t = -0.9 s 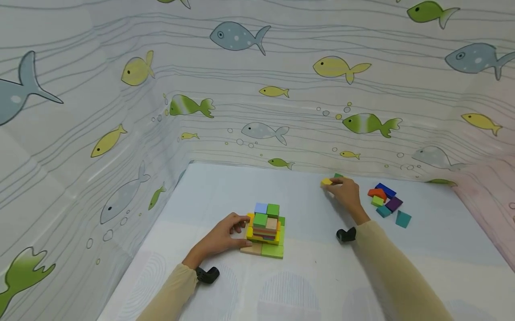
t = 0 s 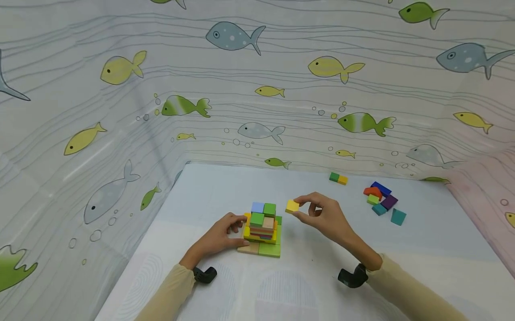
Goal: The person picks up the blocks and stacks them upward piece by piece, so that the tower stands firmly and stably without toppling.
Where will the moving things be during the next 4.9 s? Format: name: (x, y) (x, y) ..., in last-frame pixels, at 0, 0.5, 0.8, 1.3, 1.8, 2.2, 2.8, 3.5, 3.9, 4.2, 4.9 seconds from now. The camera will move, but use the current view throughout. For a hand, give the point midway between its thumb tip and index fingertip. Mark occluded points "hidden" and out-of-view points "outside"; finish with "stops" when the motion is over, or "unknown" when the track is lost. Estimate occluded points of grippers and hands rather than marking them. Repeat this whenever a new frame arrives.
pale yellow cube block: (292, 207) (272, 221) stops
golden yellow cube block: (343, 180) (343, 180) (343, 180) (343, 180) (342, 178) (342, 179) (338, 181) (293, 185) (265, 199) (258, 202) (258, 204)
right hand: (290, 209) (269, 226) (267, 225) (288, 201) (334, 177) (341, 179) (336, 182) (291, 188) (262, 203) (254, 206) (265, 193)

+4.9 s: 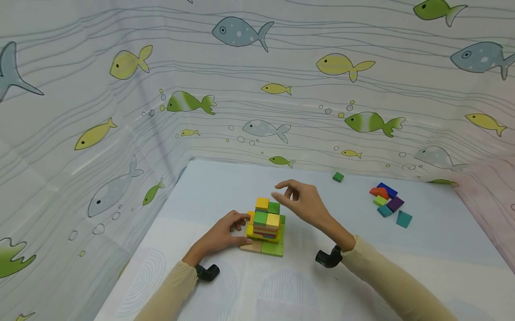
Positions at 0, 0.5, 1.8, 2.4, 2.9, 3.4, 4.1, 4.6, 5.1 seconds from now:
green cube block: (338, 177) (338, 177) (332, 177) (306, 183) (284, 200) (275, 204) stops
right hand: (270, 193) (323, 172) (330, 178) (302, 186) (280, 203) (273, 207) (306, 198) (374, 206) (384, 211)

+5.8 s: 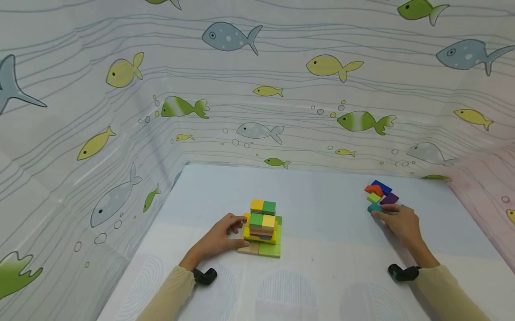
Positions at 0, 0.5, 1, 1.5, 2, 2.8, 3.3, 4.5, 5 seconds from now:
teal cube block: (374, 209) (346, 204) (309, 209) (274, 218) (258, 220) stops
left hand: (243, 233) (243, 233) (243, 232) (243, 232) (243, 232) (242, 197) (246, 201) (239, 230) (241, 234)
right hand: (374, 210) (344, 206) (308, 213) (272, 223) (256, 225) (263, 213) (263, 211) (356, 189) (373, 200)

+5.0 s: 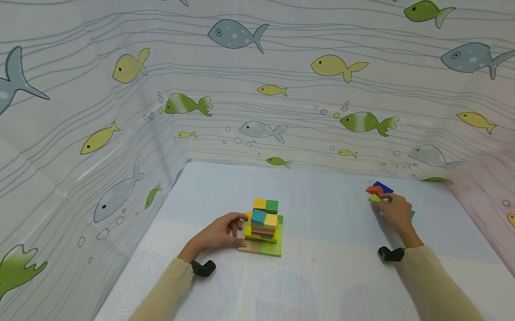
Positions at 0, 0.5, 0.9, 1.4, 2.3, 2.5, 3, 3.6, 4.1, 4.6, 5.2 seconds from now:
lime green cube block: (374, 199) (371, 199) (358, 195) (328, 200) (274, 220) (272, 218) stops
purple rectangular block: (396, 203) (396, 203) (396, 203) (396, 203) (396, 203) (396, 203) (396, 203) (396, 203) (395, 201) (392, 201) (371, 191)
right hand: (374, 201) (372, 202) (357, 198) (327, 203) (274, 225) (272, 224) (268, 222) (350, 195) (393, 208) (394, 212) (371, 195)

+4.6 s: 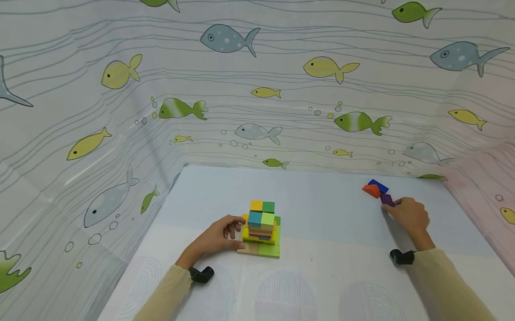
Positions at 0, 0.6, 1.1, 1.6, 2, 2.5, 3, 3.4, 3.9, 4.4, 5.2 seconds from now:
purple rectangular block: (387, 200) (365, 190) (312, 189) (267, 201) (262, 204) stops
blue rectangular block: (379, 185) (379, 185) (379, 185) (379, 185) (379, 185) (379, 185) (379, 185) (377, 185) (380, 184) (353, 177) (287, 199)
right hand: (390, 210) (367, 194) (313, 194) (269, 205) (263, 207) (306, 180) (375, 180) (379, 188) (379, 187) (353, 179) (287, 205)

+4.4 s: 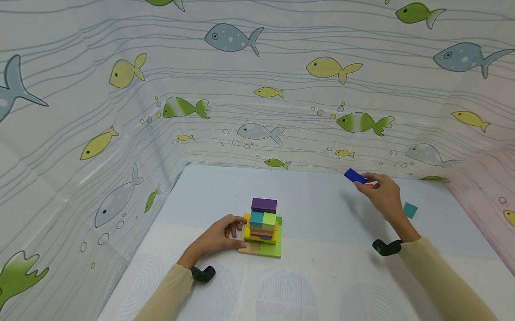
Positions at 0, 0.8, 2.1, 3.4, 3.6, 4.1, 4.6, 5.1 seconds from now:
blue rectangular block: (355, 177) (288, 198) (261, 215) stops
orange triangular roof block: (369, 185) (369, 185) (369, 185) (369, 189) (365, 188) (344, 179) (311, 178) (273, 189)
right hand: (355, 180) (289, 204) (279, 205) (370, 192) (367, 190) (344, 179) (311, 178) (274, 190)

